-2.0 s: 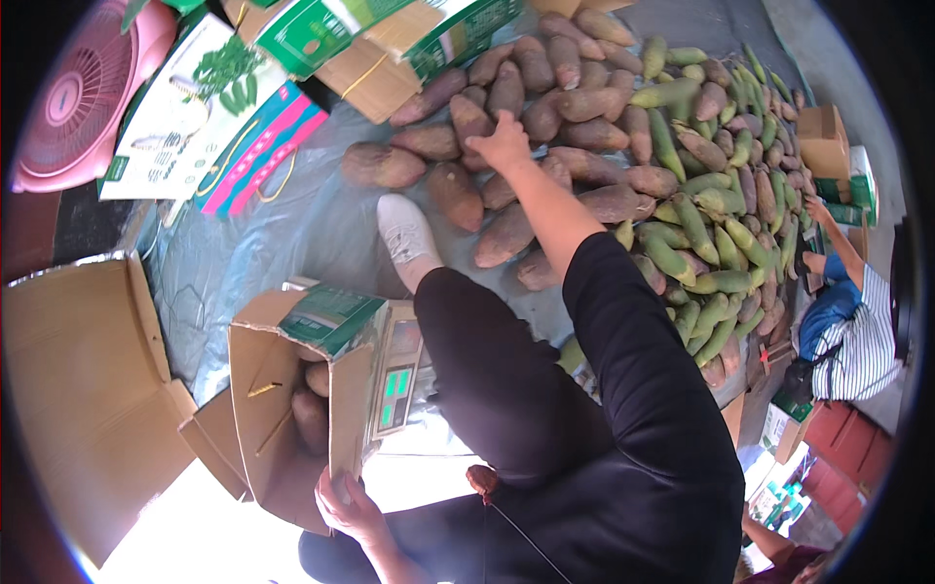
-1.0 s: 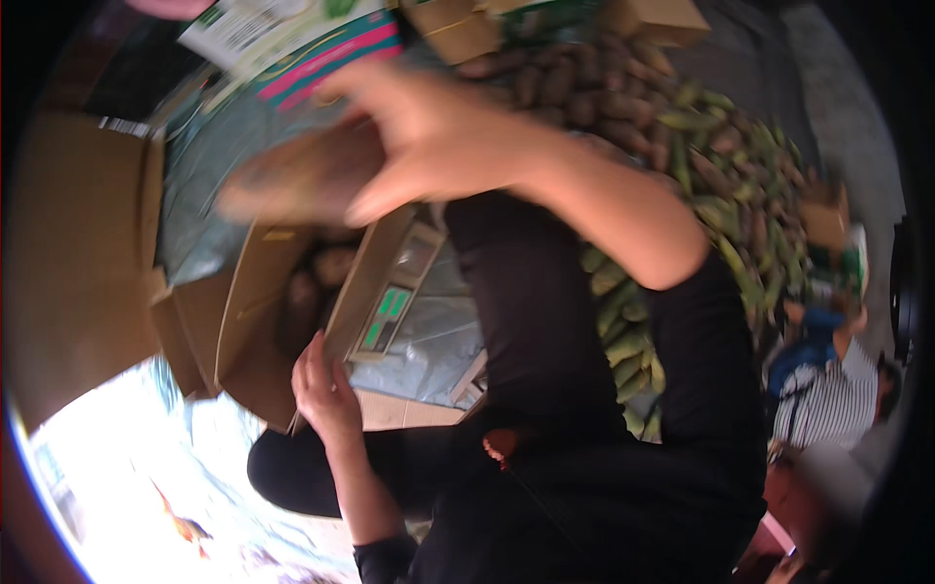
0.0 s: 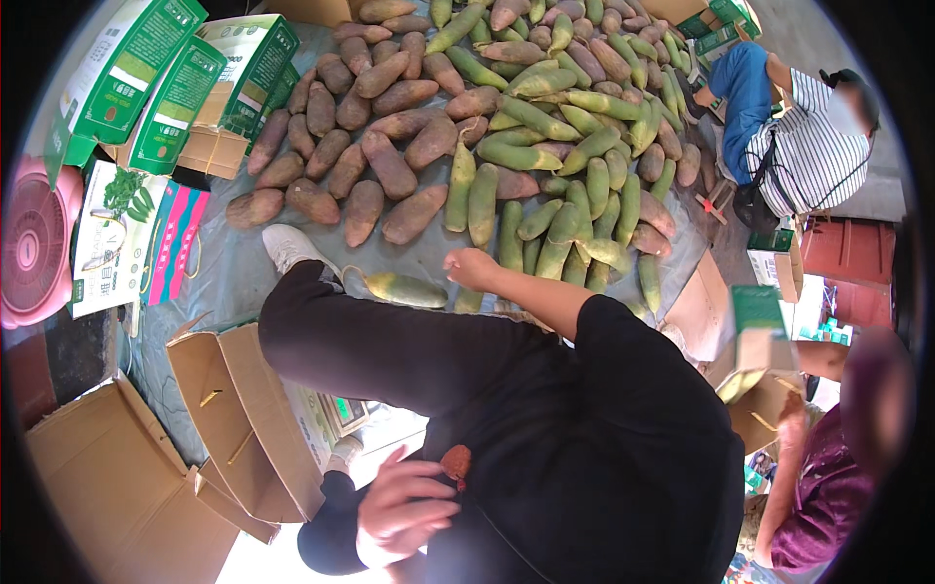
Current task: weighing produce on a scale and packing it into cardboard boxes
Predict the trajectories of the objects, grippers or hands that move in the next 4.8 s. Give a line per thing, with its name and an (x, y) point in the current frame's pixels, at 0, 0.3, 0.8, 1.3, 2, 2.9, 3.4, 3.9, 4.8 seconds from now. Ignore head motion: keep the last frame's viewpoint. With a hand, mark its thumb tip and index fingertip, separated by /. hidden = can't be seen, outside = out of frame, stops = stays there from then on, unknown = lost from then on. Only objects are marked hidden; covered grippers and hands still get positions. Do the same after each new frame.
pale green radish with a thin root: hidden hidden hidden hidden hidden (461, 193) (459, 196) (459, 198) (448, 208)
left hand: (454, 526)/(454, 507) (481, 527)/(490, 509) (489, 524)/(477, 527) (501, 519)/(489, 530) (507, 511)/(510, 517) (413, 487)/(398, 463) (289, 488)/(286, 478) (272, 479)/(263, 470) (268, 485)/(253, 477)
right hand: (449, 276)/(447, 266) (445, 277)/(442, 269) (439, 270)/(437, 260) (438, 274)/(433, 266) (443, 276)/(439, 266) (481, 261)/(478, 250) (517, 234)/(515, 228) (490, 242)/(495, 219) (501, 234)/(513, 250)

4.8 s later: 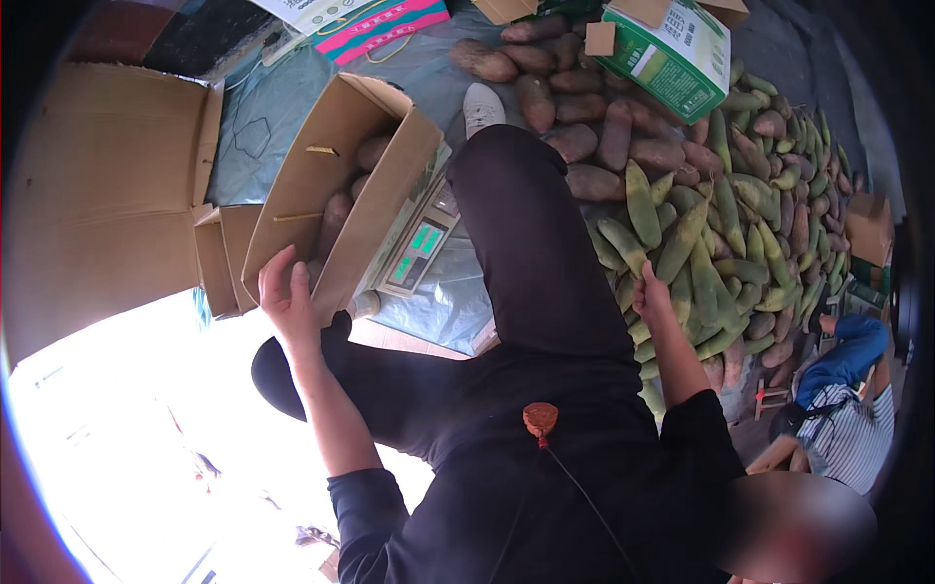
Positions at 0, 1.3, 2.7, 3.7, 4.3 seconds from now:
pale green radish with a thin root: (641, 204) (633, 193) (561, 182) stops
left hand: (297, 267)/(291, 249) (315, 265)/(311, 249) (334, 273)/(337, 291) (676, 550)/outside (408, 291)/(411, 253)
right hand: (646, 260)/(642, 279) (643, 247)/(648, 239) (596, 282)/(599, 281) (599, 282)/(602, 279) (607, 283)/(612, 286)

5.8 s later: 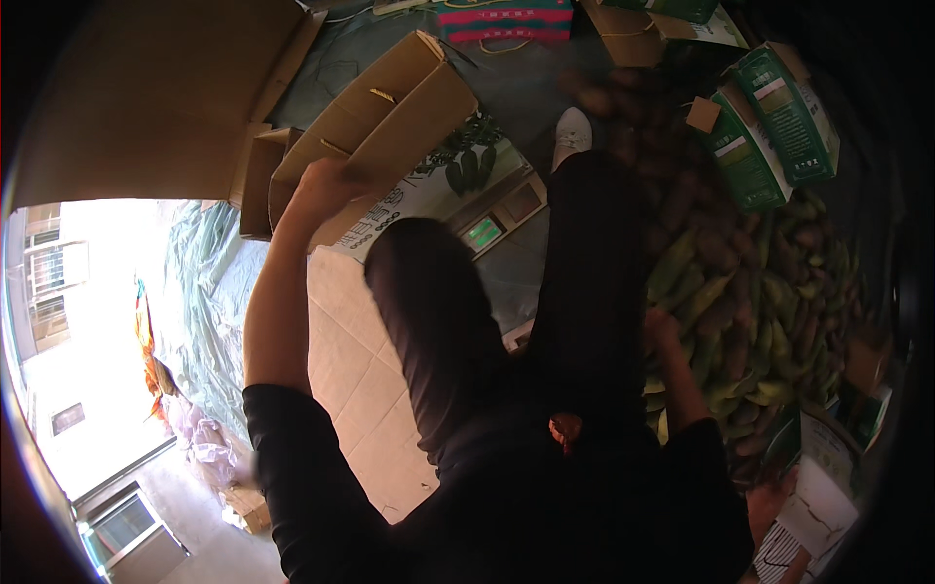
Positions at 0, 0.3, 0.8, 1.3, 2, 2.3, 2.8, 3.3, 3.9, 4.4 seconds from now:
green and white cardboard box with yellow handles: (387, 153) (306, 237) (356, 463) hidden hidden hidden hidden hidden hidden hidden
green and white cardboard box with yellow handles: (789, 109) (789, 109) (789, 109) (789, 109) (789, 109) (789, 109) (806, 125) (812, 142) (847, 183) (797, 57)
left hand: (366, 192)/(359, 172) (290, 304)/(283, 291) (360, 484)/(356, 478) (297, 380)/(292, 373) (416, 167)/(419, 150) (415, 171)/(418, 153) (410, 170)/(412, 154) (408, 172)/(412, 156) (437, 161)/(448, 132) (429, 40)/outside
right hand: (646, 321)/(650, 321) (648, 300)/(646, 298) (609, 296)/(610, 295) (617, 286)/(618, 284) (710, 161)/(715, 153) (750, 73)/(750, 61) (746, 73)/(750, 66) (804, 137)/(805, 130) unknown

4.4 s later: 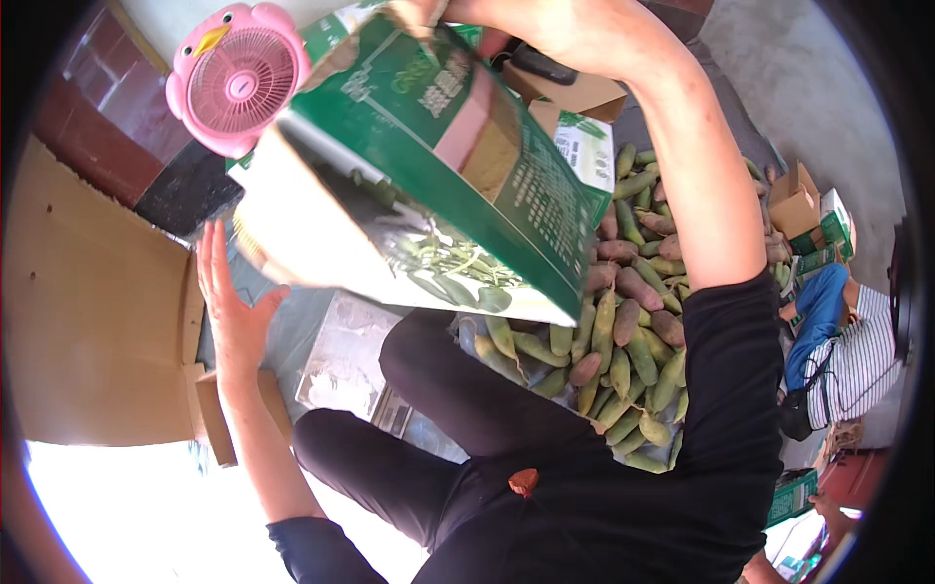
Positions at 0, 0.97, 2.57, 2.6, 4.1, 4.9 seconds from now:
green and white cardboard box with yellow handles: (424, 175) (306, 355) (315, 365) (314, 365) (329, 368) (317, 372)
green radish: hidden hidden (661, 382) (661, 381) (351, 338) hidden
left hand: (274, 289)/(222, 225) (290, 410)/(284, 409) (303, 422)/(286, 398) (302, 423)/(285, 398) (340, 420)/(337, 414) (326, 421)/(321, 414)
right hand: (451, 8)/(430, 24) (845, 341)/(831, 293) (658, 367)/(674, 365) (656, 369)/(673, 366) (329, 375)/(326, 363) (545, 321)/(544, 313)

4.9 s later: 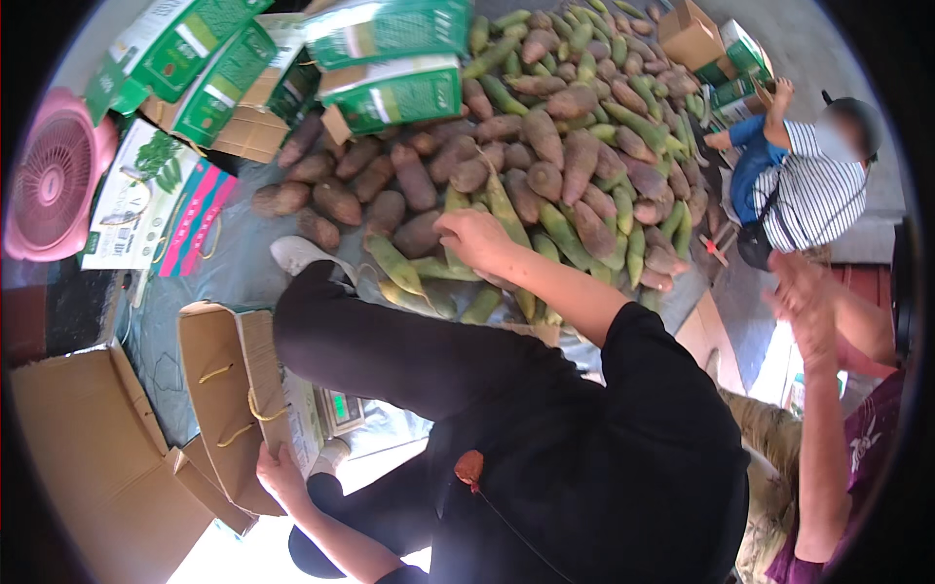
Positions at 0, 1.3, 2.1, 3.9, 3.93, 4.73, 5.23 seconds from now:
green and white cardboard box with yellow handles: (245, 406) (248, 402) (254, 431) (240, 414) (240, 414) (251, 402) (251, 403)
purple-brown radish: (592, 229) (601, 213) (171, 459) hidden hidden hidden hidden
left hand: (281, 447)/(274, 442) (285, 445)/(281, 441) (299, 445)/(297, 437) (157, 483)/(141, 483) (184, 475)/(163, 472) (292, 440)/(271, 426) (288, 440)/(273, 427)
right hand: (446, 242)/(441, 233) (582, 253)/(596, 226) (236, 377)/(192, 368) (494, 267)/(495, 263) (494, 270)/(495, 265) (509, 274)/(505, 256) (517, 250)/(532, 230)

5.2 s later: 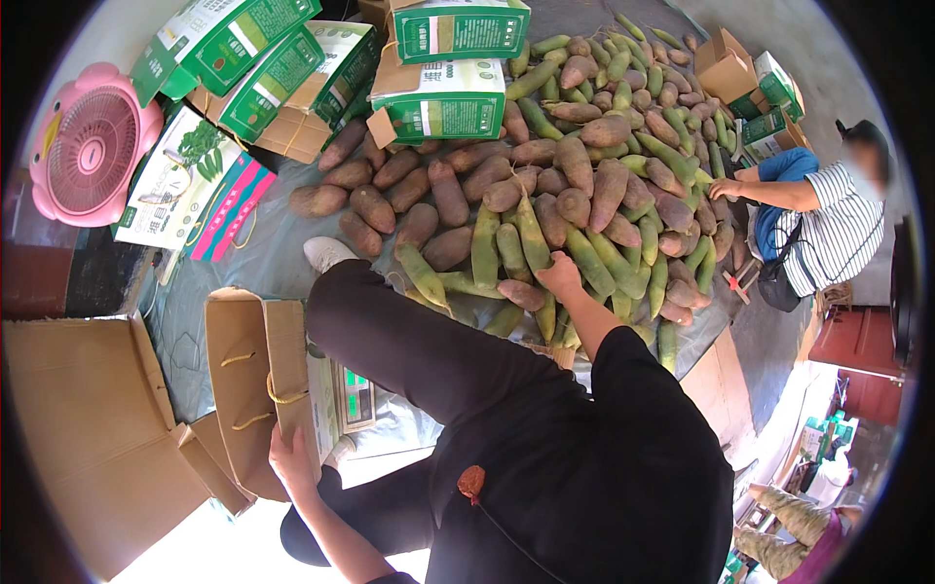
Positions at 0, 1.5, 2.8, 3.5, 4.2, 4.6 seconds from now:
green and white cardboard box with yellow handles: (266, 391) (262, 392) (269, 383) (268, 385) (263, 384) (263, 410)
long green radish with a root tail: (533, 238) (341, 185) hidden hidden (282, 339) hidden
purple-brown radish: (551, 219) (551, 219) (551, 219) (545, 217) (483, 185) (209, 344)
left hand: (297, 431)/(284, 418) (312, 429)/(304, 422) (298, 431)/(292, 423) (296, 438)/(292, 435) (310, 429)/(304, 422) (305, 430)/(299, 424)
right hand: (539, 272)/(555, 254) (399, 217)/(371, 166) (520, 182)/(521, 168) (542, 207)/(544, 195) (495, 197)/(492, 155) (235, 344)/(189, 324)

